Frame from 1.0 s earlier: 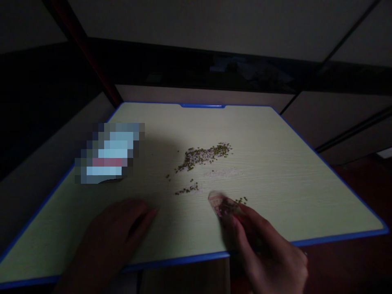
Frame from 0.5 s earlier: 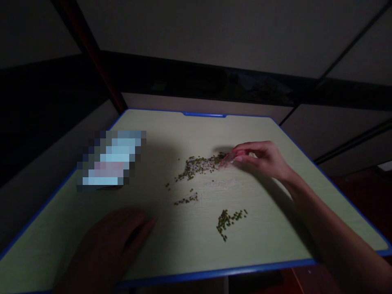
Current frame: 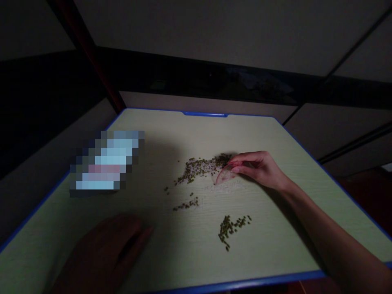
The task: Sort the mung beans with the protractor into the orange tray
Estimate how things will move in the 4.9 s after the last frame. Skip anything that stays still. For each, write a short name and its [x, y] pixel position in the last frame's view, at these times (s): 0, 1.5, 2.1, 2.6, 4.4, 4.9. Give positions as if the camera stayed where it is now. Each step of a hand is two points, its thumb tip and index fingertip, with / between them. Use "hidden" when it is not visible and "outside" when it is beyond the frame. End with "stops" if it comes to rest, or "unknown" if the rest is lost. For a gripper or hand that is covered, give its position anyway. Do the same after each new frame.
clear pink protractor: [225, 175] [218, 191] [214, 192] [209, 190] [211, 194] [213, 199]
left hand: [151, 233]/[143, 233] [149, 238]/[142, 235] [148, 237]/[142, 236] [150, 235]/[142, 235] [147, 243]/[138, 236] [157, 239]/[152, 227]
right hand: [232, 170]/[225, 165] [227, 186]/[220, 183] [225, 191]/[217, 186] [220, 188]/[212, 184] [221, 191]/[212, 185] [222, 194]/[213, 191]

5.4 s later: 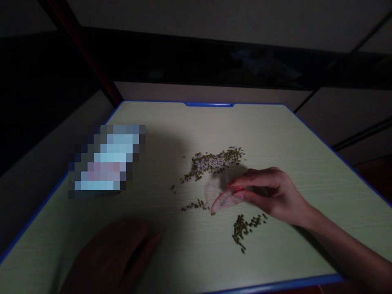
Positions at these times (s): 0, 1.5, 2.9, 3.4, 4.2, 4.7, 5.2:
clear pink protractor: [225, 199] [223, 189] [220, 193] [218, 191] [220, 203] [220, 196] [215, 191]
left hand: [155, 246]/[148, 237] [157, 244]/[148, 238] [173, 241]/[159, 230] [171, 239]/[159, 228] [163, 240]/[153, 234] [158, 240]/[150, 238] [157, 243]/[150, 243]
right hand: [234, 194]/[225, 191] [234, 186]/[223, 180] [231, 189]/[220, 184] [229, 188]/[219, 183] [230, 196]/[219, 194] [231, 193]/[220, 190] [228, 188]/[217, 181]

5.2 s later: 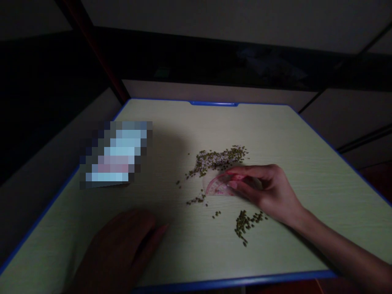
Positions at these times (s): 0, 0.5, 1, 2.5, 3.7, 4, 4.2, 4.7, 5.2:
clear pink protractor: [219, 186] [214, 183] [219, 192] [223, 192] [219, 193] [220, 199] [222, 201] [216, 201] [217, 200]
small cluster of mung beans: [197, 199] [197, 199] [201, 202] [202, 205] [201, 205] [210, 213] [213, 215] [214, 219] [214, 219]
left hand: [164, 231]/[156, 232] [164, 231]/[157, 232] [174, 228]/[160, 224] [174, 231]/[162, 225] [166, 229]/[158, 229] [164, 231]/[153, 237] [164, 230]/[155, 235] [162, 233]/[155, 234] [174, 228]/[161, 227]
right hand: [232, 184]/[221, 178] [225, 181]/[214, 175] [230, 189]/[218, 186] [236, 189]/[224, 183] [229, 190]/[220, 185] [230, 193]/[219, 190] [231, 195]/[220, 192] [226, 196]/[214, 195] [227, 194]/[217, 191]

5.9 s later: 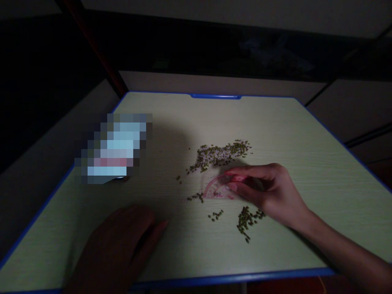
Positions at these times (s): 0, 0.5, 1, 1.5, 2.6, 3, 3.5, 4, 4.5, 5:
clear pink protractor: [219, 189] [215, 182] [219, 190] [213, 191] [218, 205] [215, 191] [214, 185] [212, 183] [210, 190] [214, 196]
small cluster of mung beans: [216, 216] [216, 216] [216, 216] [216, 216] [217, 227] stops
left hand: [175, 224]/[161, 222] [166, 224]/[155, 231] [165, 226]/[155, 230] [165, 227]/[154, 231] [165, 228]/[155, 230] [165, 224]/[155, 229] [167, 226]/[156, 231] [165, 226]/[154, 233] stops
right hand: [231, 186]/[219, 179] [228, 180]/[217, 172] [228, 185]/[217, 184] [225, 187]/[212, 184] [226, 198]/[212, 200] [225, 187]/[213, 183] [225, 183]/[213, 176] [222, 180]/[212, 174] [220, 185]/[208, 184] [223, 190]/[210, 189]

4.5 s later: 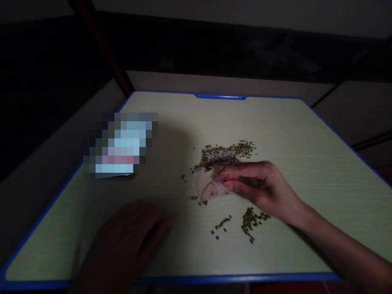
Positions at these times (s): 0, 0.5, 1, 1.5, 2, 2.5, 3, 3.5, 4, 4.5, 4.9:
clear pink protractor: [214, 189] [219, 195] [213, 205] [215, 190] [215, 197] [207, 200] [204, 221] [216, 226] [212, 189] [205, 186] [209, 197]
small cluster of mung beans: [221, 225] [221, 225] [219, 226] [219, 226] [219, 226] [219, 226] [219, 226] [226, 232] stops
left hand: [171, 222]/[159, 227] [171, 223]/[159, 230] [170, 221]/[161, 227] [170, 225]/[158, 231] [173, 220]/[161, 226] [170, 224]/[160, 230] [172, 220]/[160, 227] [171, 223]/[160, 226] [173, 222]/[163, 219] [171, 222]/[159, 229] [172, 222]/[159, 229]
right hand: [225, 185]/[213, 183] [228, 189]/[215, 188] [223, 198]/[208, 197] [226, 186]/[212, 180] [224, 192]/[211, 191] [217, 195]/[202, 194] [210, 210]/[195, 213] [220, 212]/[207, 217] [221, 184]/[209, 179] [214, 181]/[202, 173] [218, 190]/[203, 191]

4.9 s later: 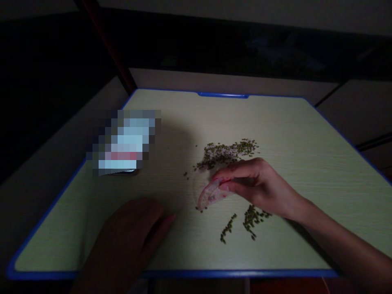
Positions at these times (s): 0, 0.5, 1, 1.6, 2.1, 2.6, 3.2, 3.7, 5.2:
clear pink protractor: [211, 194] [220, 198] [216, 199] [208, 194] [210, 214] [245, 212] [201, 248] [235, 233] [273, 220]
pile of green mung beans: [254, 218] [254, 218] [254, 218] [254, 218] [254, 218] [254, 218] [254, 218] [254, 218] [309, 225]
small cluster of mung beans: [228, 228] [228, 228] [228, 228] [228, 228] [228, 228] [228, 228] [228, 228] [249, 222] hidden
left hand: [175, 217]/[162, 225] [175, 218]/[161, 226] [174, 217]/[162, 225] [174, 216]/[163, 224] [174, 216]/[161, 226] [173, 215]/[161, 225] [171, 212]/[156, 225] [171, 211]/[157, 222] [172, 208]/[157, 221]
right hand: [220, 188]/[206, 188] [227, 190]/[214, 193] [225, 192]/[212, 194] [217, 190]/[203, 186] [216, 204]/[203, 206] [254, 210]/[253, 202] [210, 267]/outside [244, 243]/[244, 285] [291, 230]/[289, 271]

